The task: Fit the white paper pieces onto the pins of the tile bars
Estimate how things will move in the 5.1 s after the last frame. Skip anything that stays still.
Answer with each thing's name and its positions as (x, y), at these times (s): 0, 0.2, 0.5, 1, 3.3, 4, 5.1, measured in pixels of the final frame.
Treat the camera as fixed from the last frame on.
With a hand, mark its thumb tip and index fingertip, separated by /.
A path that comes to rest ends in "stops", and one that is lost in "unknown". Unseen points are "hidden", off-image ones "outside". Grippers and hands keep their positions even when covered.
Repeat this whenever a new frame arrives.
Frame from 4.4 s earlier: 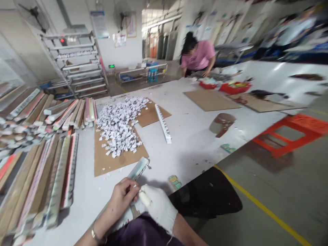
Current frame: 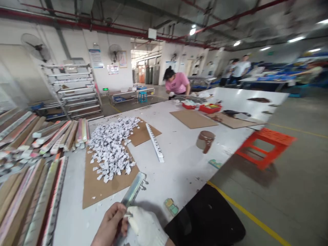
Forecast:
long pale green tile bar with pins: (126, 204) (126, 204) (126, 204) (126, 204) (119, 233) (110, 239) (110, 239)
small white paper piece: hidden hidden hidden hidden hidden (113, 189) (136, 230)
left hand: (125, 204)/(126, 214) (129, 219)/(126, 229) (134, 231)/(128, 238) (130, 238)/(131, 245) (133, 199)/(129, 189) (113, 187)/(115, 190) (134, 225)/(131, 235)
right hand: (129, 220)/(126, 219) (135, 223)/(130, 226) (137, 236)/outside (140, 243)/(134, 245) (141, 207)/(141, 201) (144, 209)/(143, 197) (141, 239)/(143, 243)

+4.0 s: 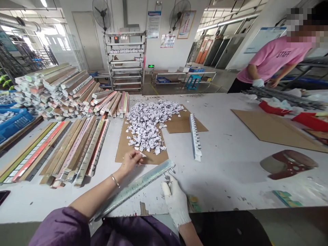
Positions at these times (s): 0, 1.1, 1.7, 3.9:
long pale green tile bar with pins: (135, 188) (135, 188) (135, 188) (142, 185)
small white paper piece: (142, 155) (156, 193) (157, 202) hidden
left hand: (142, 153)/(142, 157) (158, 189)/(152, 194) (157, 200)/(153, 204) (159, 176)/(157, 168)
right hand: (165, 183)/(166, 174) (158, 201)/(157, 204) (158, 207)/(155, 210) (166, 177)/(168, 170)

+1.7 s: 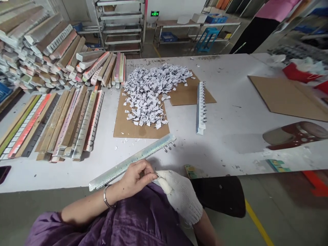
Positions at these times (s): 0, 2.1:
long pale green tile bar with pins: (133, 161) (140, 157)
left hand: (156, 175)/(151, 178) (157, 149)/(155, 141)
right hand: (157, 179)/(153, 181) (164, 149)/(166, 143)

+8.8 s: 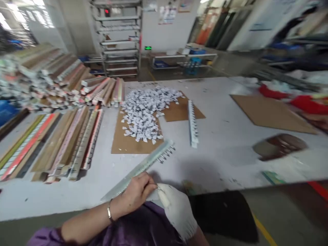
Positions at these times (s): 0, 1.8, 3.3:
long pale green tile bar with pins: (138, 169) (140, 170) (147, 169)
left hand: (156, 184)/(153, 189) (153, 151)/(152, 151) (150, 172)/(148, 174)
right hand: (154, 192)/(154, 194) (156, 166)/(154, 164) (153, 175)/(150, 175)

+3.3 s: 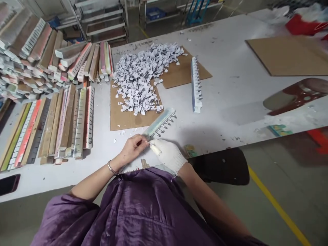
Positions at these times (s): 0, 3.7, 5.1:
right hand: (152, 145)/(150, 146) (164, 160)/(161, 158) unknown

